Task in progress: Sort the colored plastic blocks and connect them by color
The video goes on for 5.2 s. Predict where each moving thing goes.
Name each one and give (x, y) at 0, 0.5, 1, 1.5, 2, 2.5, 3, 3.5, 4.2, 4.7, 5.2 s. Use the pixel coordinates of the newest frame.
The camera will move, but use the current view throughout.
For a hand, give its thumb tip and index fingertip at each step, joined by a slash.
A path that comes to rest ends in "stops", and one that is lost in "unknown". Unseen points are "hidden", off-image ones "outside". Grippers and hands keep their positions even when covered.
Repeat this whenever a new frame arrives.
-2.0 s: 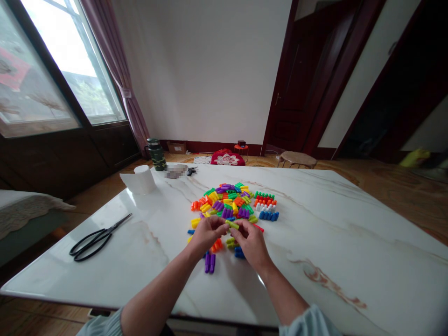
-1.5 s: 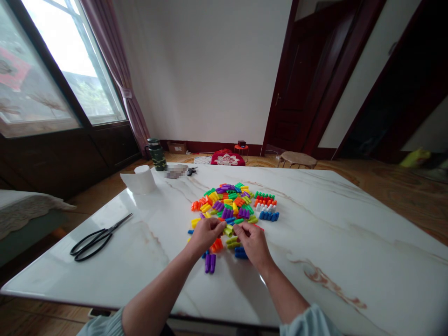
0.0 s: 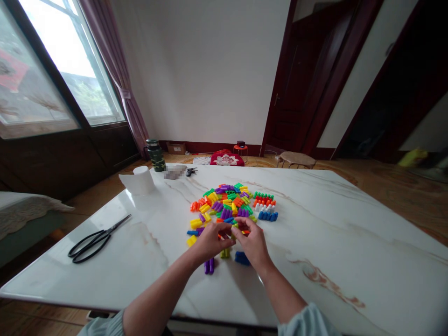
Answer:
small lime green block: (235, 225) (232, 225) (261, 211) (267, 221) (237, 232) hidden hidden hidden hidden hidden hidden
left hand: (232, 241)/(235, 238) (231, 236)/(229, 227) (229, 253)/(235, 238) (230, 260)/(232, 242) (227, 245)/(229, 243) (214, 205)/(218, 198) (222, 197)/(231, 185) (225, 196)/(230, 190) (229, 252)/(227, 222) (229, 241)/(227, 227) (229, 240)/(227, 227)
right hand: (234, 227)/(235, 220) (232, 228)/(233, 227) (260, 214)/(260, 214) (272, 222)/(271, 221) (241, 228)/(239, 225) (242, 229)/(239, 227) (239, 234)/(236, 235) (239, 235)/(236, 237) (244, 228)/(242, 226) (251, 235)/(248, 234) (285, 320)/(273, 306)

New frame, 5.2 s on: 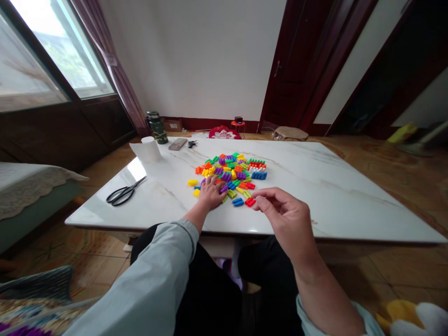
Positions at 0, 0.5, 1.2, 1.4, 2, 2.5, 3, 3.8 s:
purple plastic block: hidden hidden (228, 176) (227, 176) (225, 179) (254, 167) (264, 178) (262, 181)
right hand: (258, 197)/(254, 196) (239, 161)/(235, 157) (238, 176)/(234, 173) (234, 177)/(229, 173) (227, 182)/(224, 176) (254, 168)/(253, 164) (261, 181)/(265, 176) (267, 183)/(261, 178)

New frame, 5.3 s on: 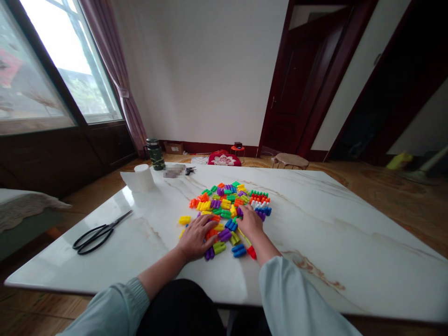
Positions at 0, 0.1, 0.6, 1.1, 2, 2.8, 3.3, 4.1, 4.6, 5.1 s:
purple plastic block: (239, 212) (239, 212) (238, 211) (283, 216) (270, 216) stops
left hand: (217, 236)/(219, 225) (217, 236)/(219, 225) (216, 236)/(219, 224) (216, 236)/(218, 224) (216, 235)/(219, 224) (216, 235)/(219, 225) (217, 236)/(219, 224) (221, 210)/(221, 208) (222, 194)/(225, 190) (225, 204)/(225, 201)
right hand: (238, 219)/(238, 206) (238, 219)/(238, 208) (242, 209)/(239, 206) (284, 217)/(284, 214) (277, 220)/(275, 217) (275, 218)/(272, 212) (276, 221)/(273, 211) (235, 239)/(233, 234) (226, 241)/(228, 237) (235, 232)/(236, 227)

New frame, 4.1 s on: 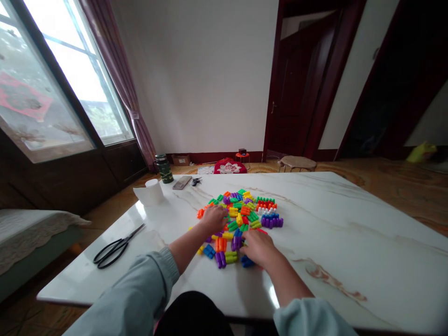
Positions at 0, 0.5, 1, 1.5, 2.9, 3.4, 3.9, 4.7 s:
left hand: (227, 219)/(227, 218) (229, 203)/(231, 198) (232, 213)/(232, 210) (248, 223)/(245, 225) (238, 237)/(234, 241) (234, 201)/(238, 192) (238, 201)/(245, 193) (238, 201)/(243, 193)
right hand: (243, 249)/(241, 244) (233, 251)/(235, 246) (242, 241)/(243, 236) (252, 235)/(250, 233) (264, 237)/(270, 246) (273, 251)/(272, 259) stops

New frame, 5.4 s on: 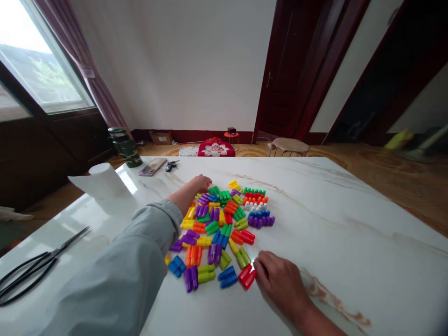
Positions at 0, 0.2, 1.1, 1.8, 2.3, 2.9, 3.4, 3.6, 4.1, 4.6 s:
yellow plastic block: (234, 186) (234, 186) (234, 186) (234, 186) (231, 185) (231, 178) (218, 197) stops
right hand: (258, 261)/(260, 269) (259, 260)/(260, 269) (259, 251)/(257, 256) (242, 187)/(234, 175) (237, 192)/(227, 185) (235, 186)/(228, 179) (244, 223)/(245, 217) (246, 229)/(244, 230) (238, 235)/(235, 234) (246, 233)/(246, 231)

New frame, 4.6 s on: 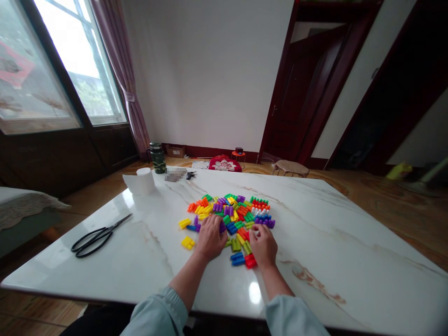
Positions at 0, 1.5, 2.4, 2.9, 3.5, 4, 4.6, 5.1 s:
blue plastic block: (231, 228) (231, 228) (234, 216) (231, 217) (217, 205) (224, 203) stops
green plastic block: (239, 225) (239, 225) (241, 219) (241, 218) (249, 216) (237, 216) (239, 227) (238, 229)
left hand: (225, 230)/(225, 224) (219, 228)/(224, 228) (232, 222)/(233, 214) (235, 221)/(235, 216) (219, 208)/(219, 205) (218, 207)/(216, 197) (229, 226)/(226, 218) (225, 226)/(225, 220)
right hand: (252, 230)/(252, 229) (239, 221)/(234, 212) (237, 221)/(235, 218) (239, 218)/(240, 216) (247, 216)/(248, 214) (242, 219)/(241, 212) (244, 217)/(243, 216) (240, 224)/(240, 223)

